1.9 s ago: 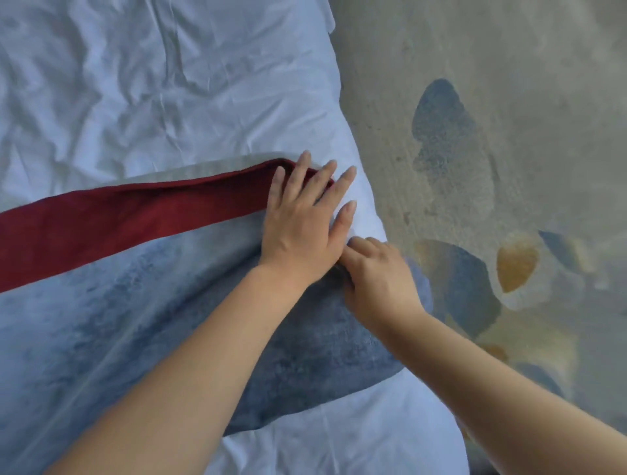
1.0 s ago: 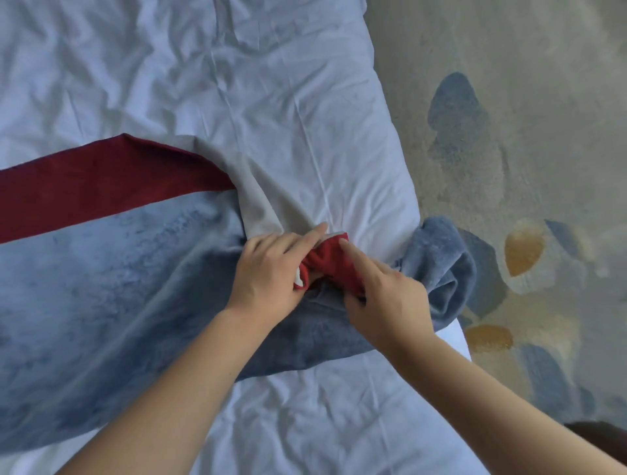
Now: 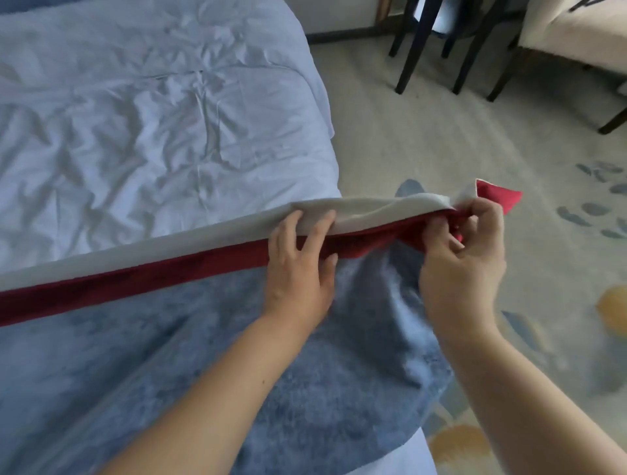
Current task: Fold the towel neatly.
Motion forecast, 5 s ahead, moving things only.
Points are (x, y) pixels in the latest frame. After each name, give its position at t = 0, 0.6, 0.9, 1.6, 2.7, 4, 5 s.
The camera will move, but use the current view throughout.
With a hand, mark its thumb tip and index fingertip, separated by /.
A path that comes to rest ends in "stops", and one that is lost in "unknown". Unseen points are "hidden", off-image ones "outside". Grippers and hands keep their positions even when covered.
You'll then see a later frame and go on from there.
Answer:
blue-grey towel with red stripe: (176, 338) (160, 358) (131, 366) (119, 352) (153, 347) (113, 348) (113, 348)
left hand: (331, 256)/(327, 215) (308, 305)/(304, 270) (259, 259)/(252, 236) (237, 237)/(220, 210) outside/(304, 422) (104, 426)/(105, 382) outside
right hand: (437, 221)/(450, 208) (317, 333)/(323, 295) (296, 259)/(303, 234) (277, 224)/(291, 205) (325, 460)/(324, 441) (129, 396)/(144, 351) outside

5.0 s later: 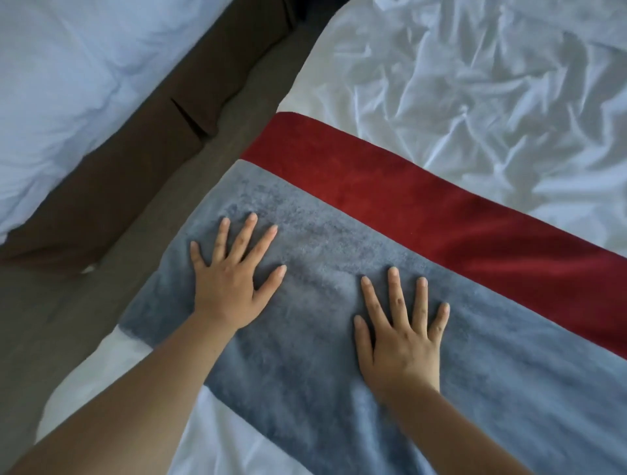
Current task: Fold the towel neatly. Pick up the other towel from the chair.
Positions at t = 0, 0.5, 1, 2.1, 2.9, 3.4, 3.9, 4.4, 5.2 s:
left hand: (282, 267)/(272, 227) (398, 337)/(382, 287) (573, 349)/(570, 295) unknown
right hand: (361, 319)/(370, 280) (402, 338)/(405, 296) (617, 375)/(622, 313) unknown

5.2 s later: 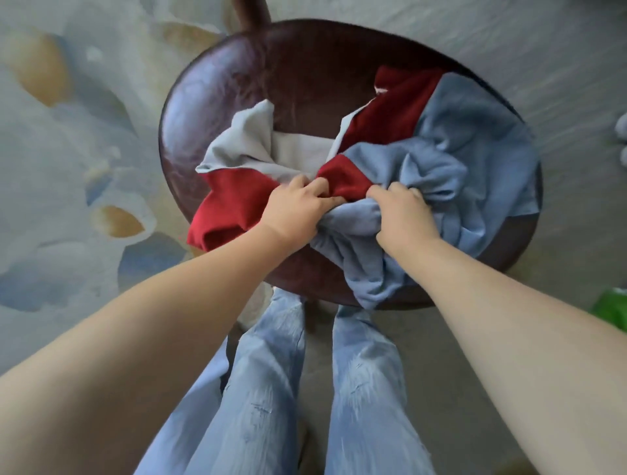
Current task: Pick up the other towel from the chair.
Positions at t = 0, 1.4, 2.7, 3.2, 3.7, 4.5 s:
blue-grey towel with red stripe: (367, 191) hidden hidden hidden outside outside

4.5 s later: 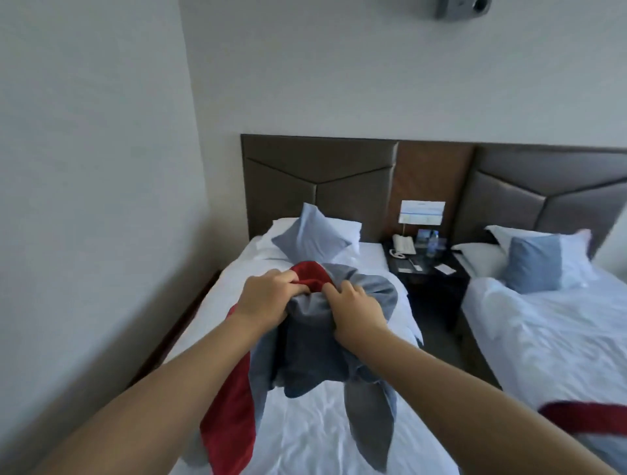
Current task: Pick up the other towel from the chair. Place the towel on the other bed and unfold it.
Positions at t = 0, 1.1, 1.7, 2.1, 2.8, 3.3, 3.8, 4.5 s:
blue-grey towel with red stripe: (312, 343) (357, 298) (333, 338) (324, 383) (324, 383) (308, 392) (277, 406) (253, 426)
left hand: (304, 295)/(310, 290) (300, 248)/(306, 245) (305, 288)/(312, 272) (289, 403)/(292, 378) (272, 429)/(286, 403) (278, 404)/(284, 398) outside (193, 458)/(195, 439)
right hand: (334, 320)/(325, 288) (411, 242)/(406, 218) (372, 314)/(369, 286) (347, 394)/(340, 379) (297, 446)/(286, 421) (302, 437)/(303, 416) outside/(263, 465) (197, 454)/(195, 435)

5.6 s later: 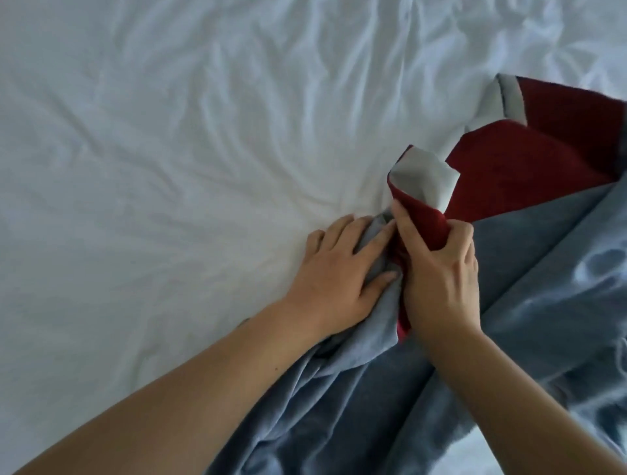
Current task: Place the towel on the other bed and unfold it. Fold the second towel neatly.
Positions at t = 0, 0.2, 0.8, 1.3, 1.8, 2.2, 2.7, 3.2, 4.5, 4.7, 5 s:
blue-grey towel with red stripe: (460, 294) (513, 325) (586, 391) outside outside outside outside outside (163, 267) (291, 253) (427, 254)
left hand: (389, 269)/(387, 222) (428, 291)/(424, 244) (413, 271)/(426, 217) outside outside outside outside outside (173, 294)/(151, 241) (299, 335)/(285, 277) (434, 392)/(428, 331)

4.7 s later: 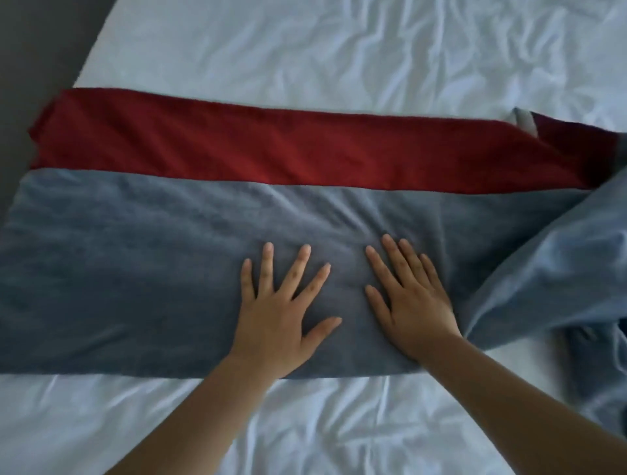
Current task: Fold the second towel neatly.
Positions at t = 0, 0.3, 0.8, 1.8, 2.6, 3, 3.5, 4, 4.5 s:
blue-grey towel with red stripe: (343, 235) (432, 243) (487, 254) (593, 298) (544, 319) (534, 302) (488, 285) (413, 291) (349, 286)
left hand: (337, 319)/(324, 268) (461, 387)/(454, 329) (536, 339)/(564, 289) outside outside (568, 420)/(590, 406) (462, 352)/(498, 336) (418, 409)/(440, 404) (306, 358)/(341, 323)
right hand: (371, 286)/(375, 246) (480, 327)/(481, 288) (621, 365)/(614, 313) outside outside outside/(609, 401) (522, 422)/(520, 364) (467, 398)/(454, 387) (392, 417)/(388, 387)

